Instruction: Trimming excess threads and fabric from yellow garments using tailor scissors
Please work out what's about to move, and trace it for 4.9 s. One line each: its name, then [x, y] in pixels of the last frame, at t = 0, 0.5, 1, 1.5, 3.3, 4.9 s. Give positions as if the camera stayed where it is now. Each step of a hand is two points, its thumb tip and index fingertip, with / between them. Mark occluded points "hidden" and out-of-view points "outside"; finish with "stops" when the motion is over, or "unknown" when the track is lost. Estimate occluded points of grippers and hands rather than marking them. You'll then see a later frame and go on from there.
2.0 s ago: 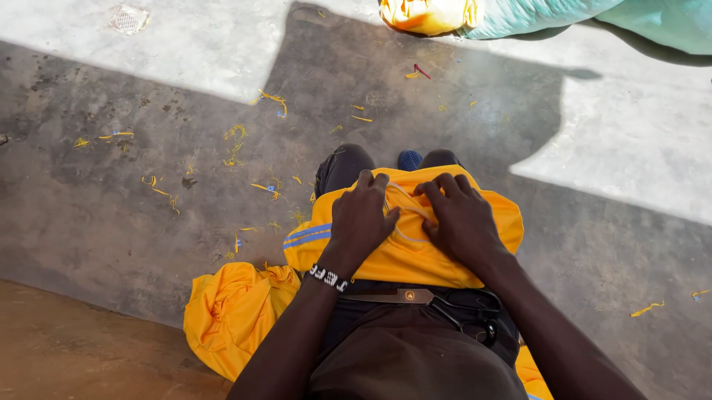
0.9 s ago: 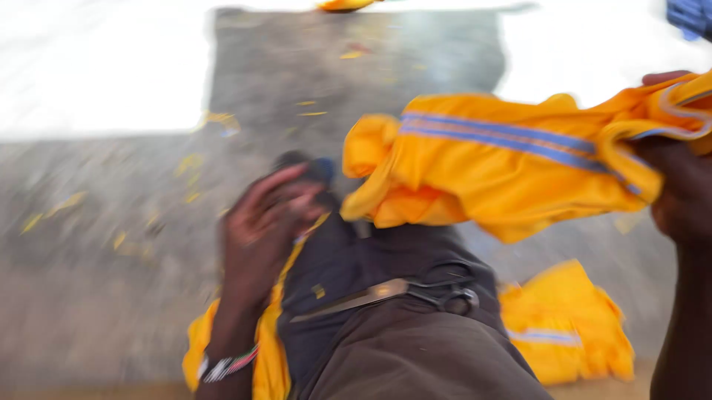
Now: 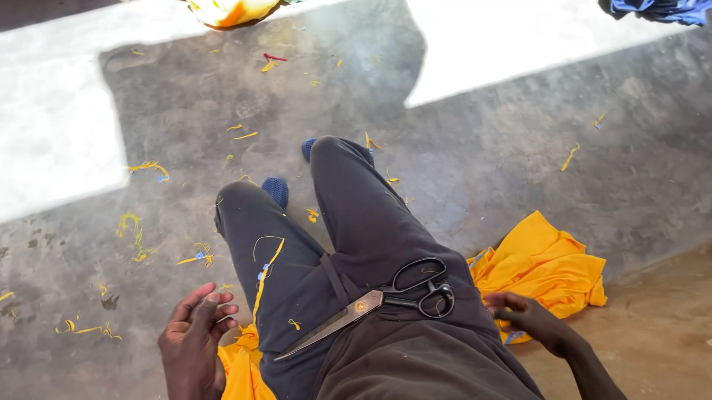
plain yellow garment: hidden hidden hidden hidden [208, 382] [45, 253]
left hand: [210, 301]/[211, 288] [214, 319]/[214, 308] [222, 321]/[224, 310] [227, 337]/[233, 330] [237, 388]/[231, 395] [232, 236]/[198, 199]
right hand: [496, 312]/[486, 304] [466, 272]/[456, 267] [471, 273]/[456, 249] [503, 252]/[494, 252] [328, 135]/[330, 130] [181, 194]/[176, 196]

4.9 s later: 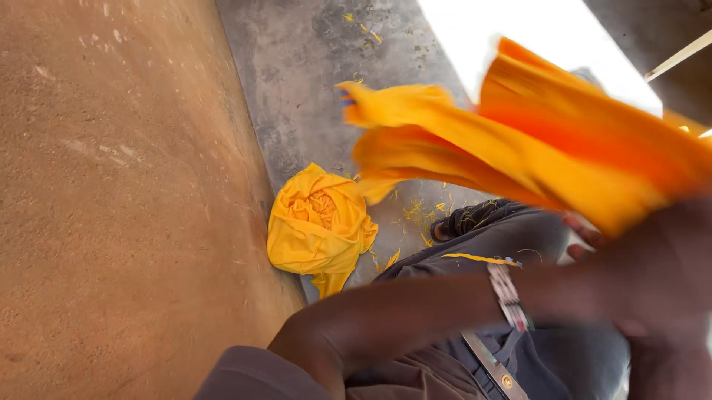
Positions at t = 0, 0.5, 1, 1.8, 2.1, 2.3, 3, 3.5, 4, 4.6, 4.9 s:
plain yellow garment: [534, 150] [610, 327] outside [584, 333] [610, 340] [597, 336] [576, 337] [583, 344] [579, 343] [580, 338] [579, 334]
black-handled tailor scissors: [506, 380] [506, 380] [506, 380] [506, 380] [506, 380] outside outside [627, 386] [622, 389] [653, 389] [637, 374]
left hand: [574, 289]/[590, 253] [654, 326]/[634, 261] [684, 289]/outside [488, 277]/[481, 271] [556, 282]/[582, 277] [557, 282]/[567, 280] [499, 230]/[505, 223] [535, 288]/[535, 292] [534, 283]/[540, 287] [528, 237]/[530, 238] [536, 243]/[537, 244]
right hand: [611, 248]/[598, 239] [639, 321]/[633, 316] outside outside outside outside outside outside outside outside outside

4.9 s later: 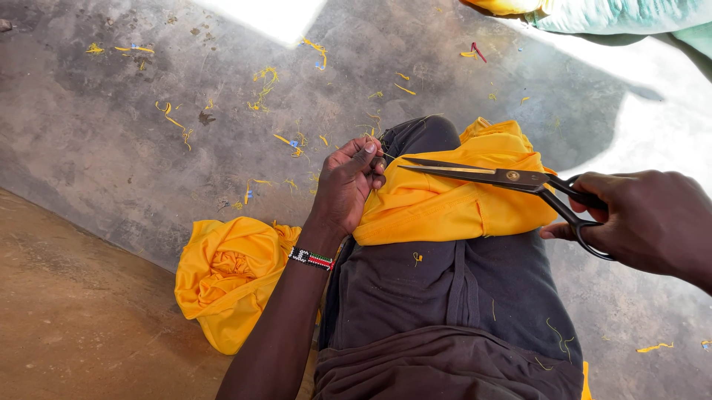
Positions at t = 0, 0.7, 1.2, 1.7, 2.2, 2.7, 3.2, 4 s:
plain yellow garment: [456, 194] [470, 189] [466, 184] [474, 187] [478, 197] [481, 196] [480, 192] [483, 189]
black-handled tailor scissors: [521, 179] [550, 121] [557, 110] [594, 195] [538, 214] [545, 217] [536, 222] [546, 222]
left hand: [371, 148]/[374, 147] [305, 150]/[280, 140] [370, 189]/[367, 179] [344, 187]/[349, 175] [436, 176]/[449, 164] [438, 178]/[442, 176] [426, 173]/[428, 172] [426, 176]/[428, 178]
right hand: [550, 243]/[600, 224] [550, 183]/[604, 185] [564, 177]/[575, 166] [569, 253]/[584, 240] [544, 265]/[557, 254] [552, 269]/[573, 256] [563, 278]/[592, 254] [573, 281]/[601, 256]

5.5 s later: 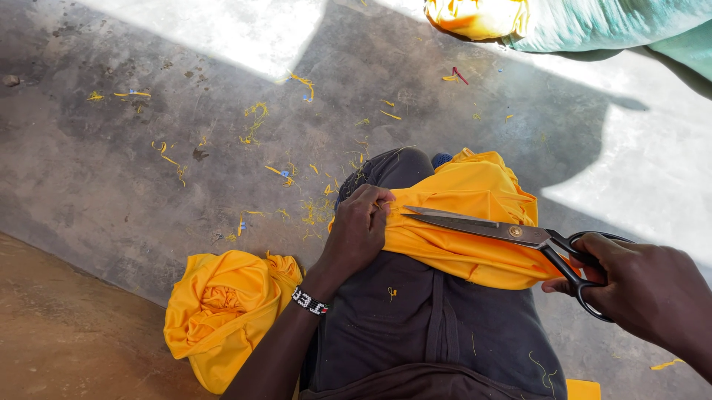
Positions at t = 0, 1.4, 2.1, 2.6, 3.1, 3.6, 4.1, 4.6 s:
plain yellow garment: [462, 217] [459, 215] [457, 213] [455, 215] [428, 219] [470, 214] [527, 187] [448, 209]
black-handled tailor scissors: [522, 233] [489, 230] [499, 233] [483, 229] [450, 184] [516, 107] outside [519, 216]
left hand: [383, 210]/[389, 201] [387, 220]/[396, 215] [376, 209]/[378, 204] [364, 206]/[366, 201] [350, 220]/[351, 206] [389, 182]/[386, 170] [393, 108]/[397, 92] [363, 191]/[364, 175]
right hand: [550, 296]/[586, 267] [538, 280]/[554, 249] [540, 288]/[562, 258] [550, 279]/[543, 255] [461, 244]/[481, 228] [509, 186]/[518, 169] [659, 277]/[678, 264] [512, 276]/[530, 271]

